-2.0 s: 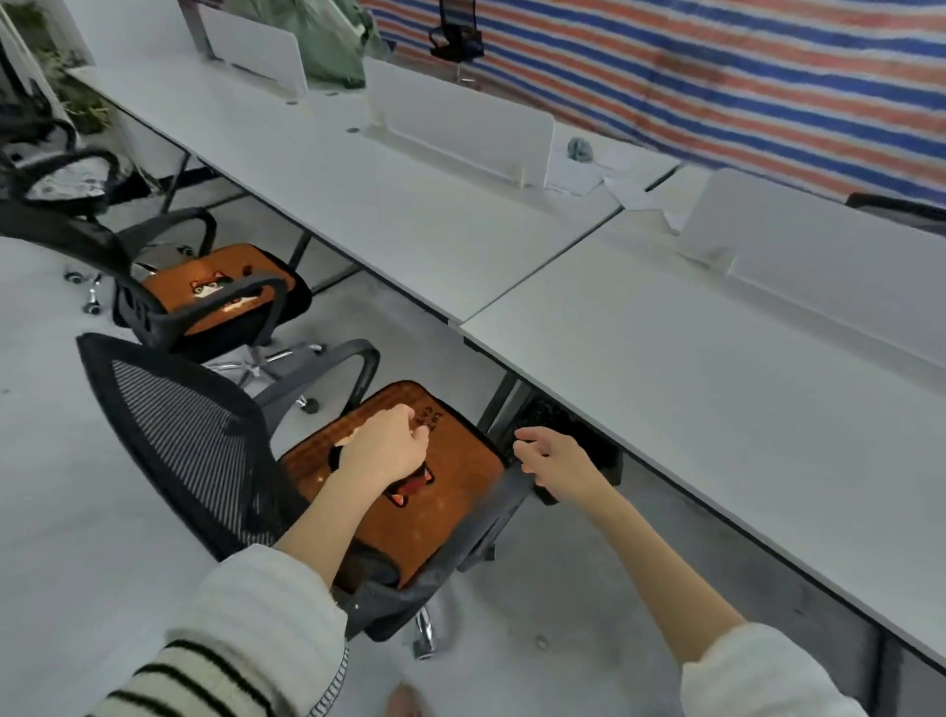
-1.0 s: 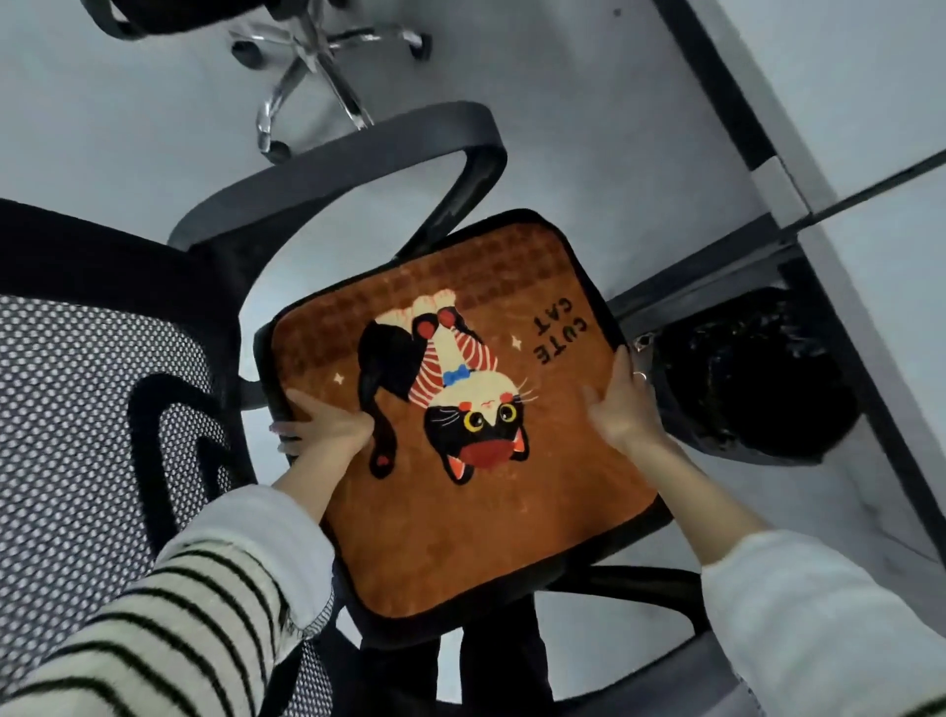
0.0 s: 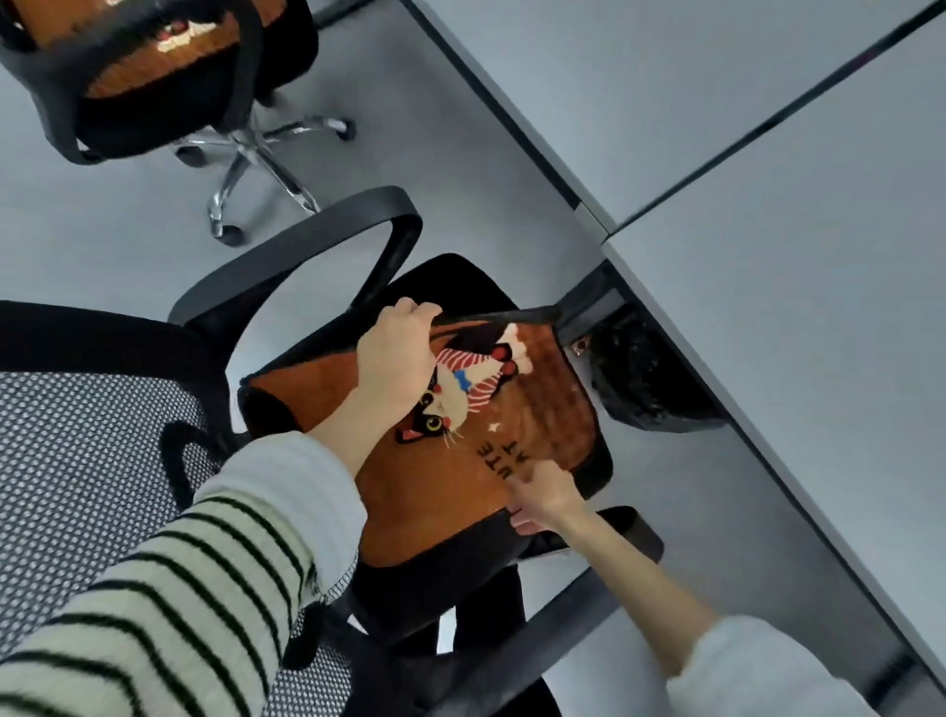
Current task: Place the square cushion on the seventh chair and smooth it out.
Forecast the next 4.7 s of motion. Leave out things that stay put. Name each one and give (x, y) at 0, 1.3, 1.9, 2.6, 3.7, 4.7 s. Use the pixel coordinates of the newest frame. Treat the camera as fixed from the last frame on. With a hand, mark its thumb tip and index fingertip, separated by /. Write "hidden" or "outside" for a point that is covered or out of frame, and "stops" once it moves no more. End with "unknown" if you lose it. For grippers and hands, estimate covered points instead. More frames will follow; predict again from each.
orange square cat cushion: (439, 418) (434, 435) (425, 434) (421, 431) (73, 705) hidden
left hand: (414, 333)/(432, 293) (339, 489)/(283, 485) (340, 491)/(291, 486) (392, 510)/(342, 484) outside outside
right hand: (517, 480)/(510, 499) (531, 350)/(538, 336) (556, 377)/(555, 341) (545, 464)/(570, 403) outside outside

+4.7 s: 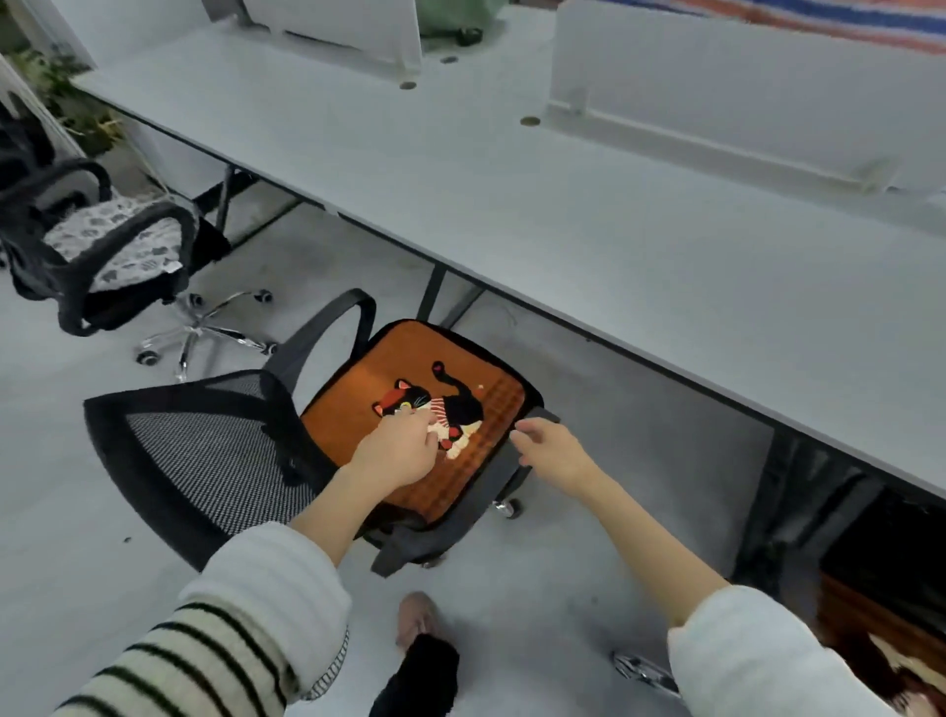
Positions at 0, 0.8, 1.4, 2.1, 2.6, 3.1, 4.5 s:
left hand: (434, 429)/(434, 416) (362, 410)/(350, 390) (350, 370)/(350, 364) (365, 444)/(354, 446) (362, 457)/(338, 467) (361, 465)/(334, 463) (385, 453)/(374, 445)
right hand: (509, 431)/(513, 423) (493, 423)/(515, 436) (502, 409)/(513, 408) (433, 331)/(437, 327) (468, 360)/(480, 345) (474, 367)/(479, 350) (457, 418)/(467, 405)

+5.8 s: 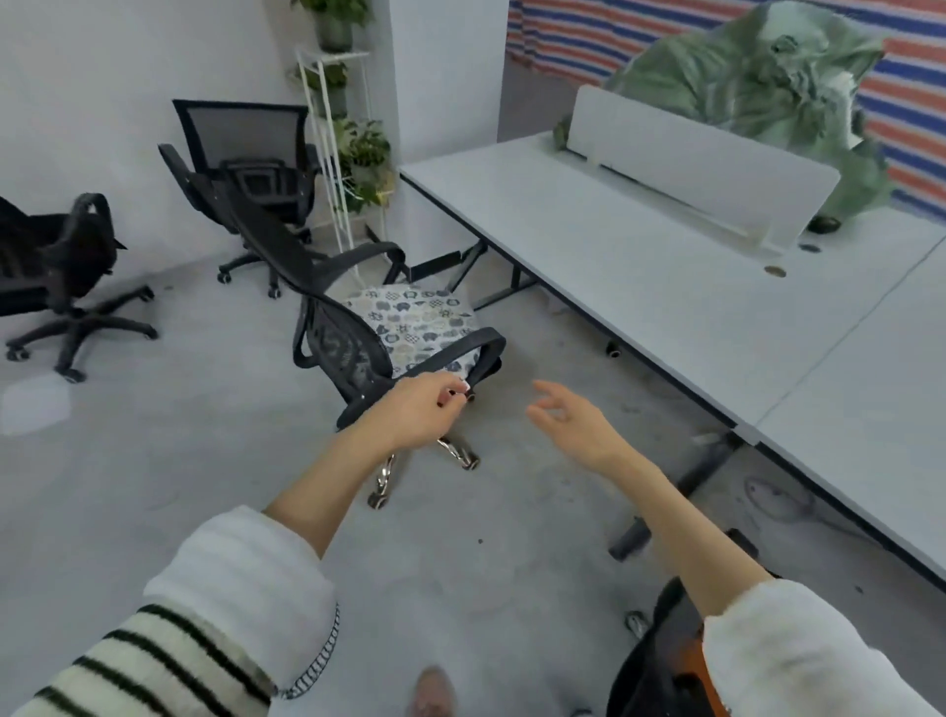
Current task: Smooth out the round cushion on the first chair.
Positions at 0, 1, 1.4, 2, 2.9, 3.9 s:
round white cat-patterned cushion: (414, 325) (414, 325) (403, 319) (405, 338) (403, 330) (402, 342)
left hand: (464, 393)/(470, 386) (388, 273)/(386, 278) (376, 315)/(366, 316) (357, 314)/(339, 306) (351, 336)/(333, 317) (404, 366)/(385, 352)
right hand: (528, 405)/(529, 379) (450, 267)/(456, 271) (458, 302)/(469, 306) (456, 322)/(475, 321) (447, 299)/(451, 300) (439, 350)/(441, 332)

